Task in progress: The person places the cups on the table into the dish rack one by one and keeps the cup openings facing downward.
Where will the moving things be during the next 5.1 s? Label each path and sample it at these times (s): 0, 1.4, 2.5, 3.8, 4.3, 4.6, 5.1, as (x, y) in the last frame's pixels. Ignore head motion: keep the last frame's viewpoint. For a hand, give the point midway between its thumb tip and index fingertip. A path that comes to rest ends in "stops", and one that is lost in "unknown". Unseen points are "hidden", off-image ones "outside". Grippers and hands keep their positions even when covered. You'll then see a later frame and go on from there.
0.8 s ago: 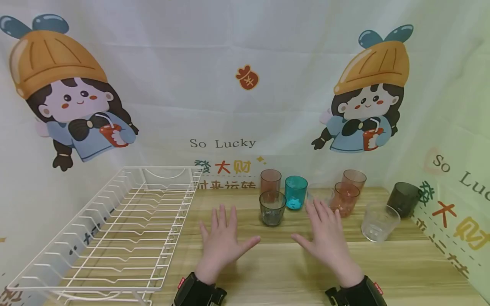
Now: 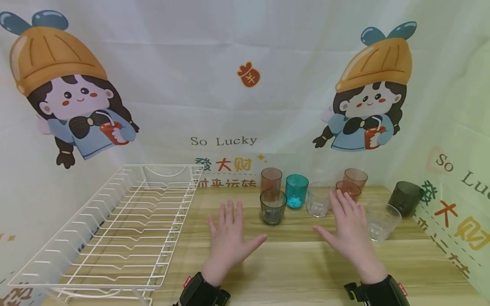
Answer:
clear ribbed cup: (382, 221) (382, 221) (375, 217) (351, 194) (339, 183) (333, 179) (318, 173)
left hand: (246, 213) (250, 222) (254, 218) (254, 202) (252, 196) (251, 193) (253, 185)
right hand: (311, 206) (353, 206) (355, 219) (344, 199) (334, 192) (327, 189) (314, 184)

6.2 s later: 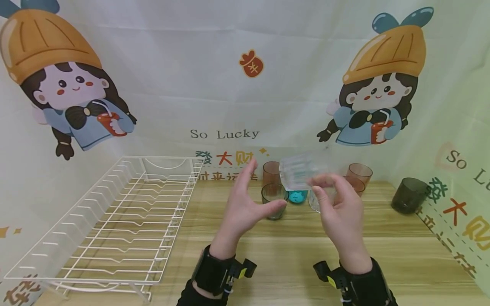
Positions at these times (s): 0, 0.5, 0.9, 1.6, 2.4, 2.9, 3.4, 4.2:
clear ribbed cup: (305, 170) (300, 177) (295, 181) (289, 183) (286, 185) (284, 187) (284, 188) (279, 193)
left hand: (263, 176) (265, 178) (268, 179) (270, 180) (268, 182) (267, 184) (267, 185) (261, 189)
right hand: (302, 182) (299, 186) (294, 189) (290, 191) (287, 193) (286, 196) (292, 192) (298, 191)

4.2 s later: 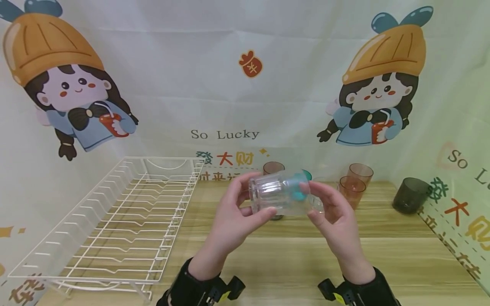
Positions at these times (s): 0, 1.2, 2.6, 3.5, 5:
clear ribbed cup: (279, 193) (253, 198) (203, 195) (164, 179) (147, 177)
left hand: (261, 189) (236, 193) (193, 189) (164, 171) (148, 168)
right hand: (298, 192) (307, 195) (312, 208) (315, 210) (325, 208)

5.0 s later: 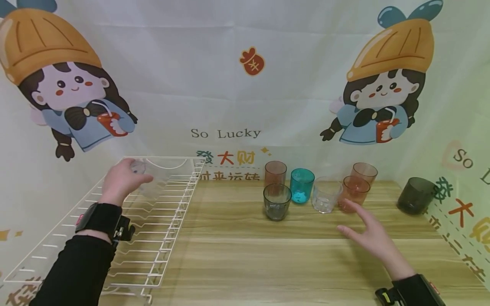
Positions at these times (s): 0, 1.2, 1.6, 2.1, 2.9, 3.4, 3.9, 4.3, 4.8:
clear ribbed cup: (145, 178) (136, 173) (141, 173) stops
left hand: (146, 168) (133, 165) (137, 166) (140, 166) (136, 169) (132, 166) (134, 156) (139, 152) (148, 146)
right hand: (328, 209) (334, 208) (335, 209) (339, 211) (338, 207) (341, 201) (346, 197) (354, 195) (362, 191)

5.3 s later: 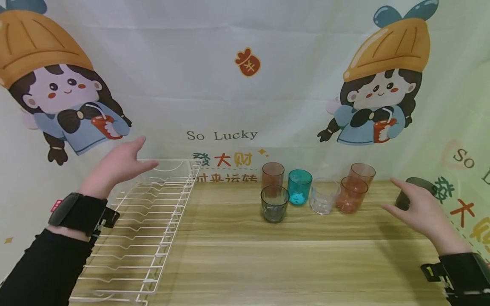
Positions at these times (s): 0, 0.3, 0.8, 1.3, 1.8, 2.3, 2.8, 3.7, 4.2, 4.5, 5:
tall dark gray cup: (416, 190) (416, 190) (416, 190) (416, 190) (416, 190) (416, 190) (415, 196) (412, 199) (401, 188) (391, 182) (373, 175)
left hand: (153, 150) (161, 152) (176, 162) (187, 171) (196, 181) unknown
right hand: (370, 189) (375, 187) (384, 186) (388, 187) (388, 190) (391, 195) (396, 198) (397, 196) (387, 188) (378, 182) (362, 177)

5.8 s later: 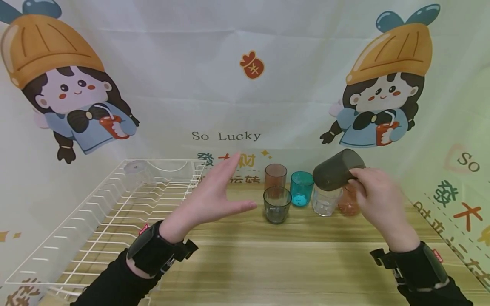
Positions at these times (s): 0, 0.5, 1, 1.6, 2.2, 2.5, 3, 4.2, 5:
tall dark gray cup: (338, 170) (321, 164) (306, 161) (295, 164) (285, 168) (282, 168) (280, 169) (273, 169) (254, 166)
left hand: (242, 175) (241, 168) (244, 166) (248, 166) (255, 165) (256, 166) (255, 167) (250, 167) (234, 163)
right hand: (336, 176) (324, 173) (314, 172) (305, 177) (296, 182) (294, 182) (290, 183) (295, 179) (302, 182)

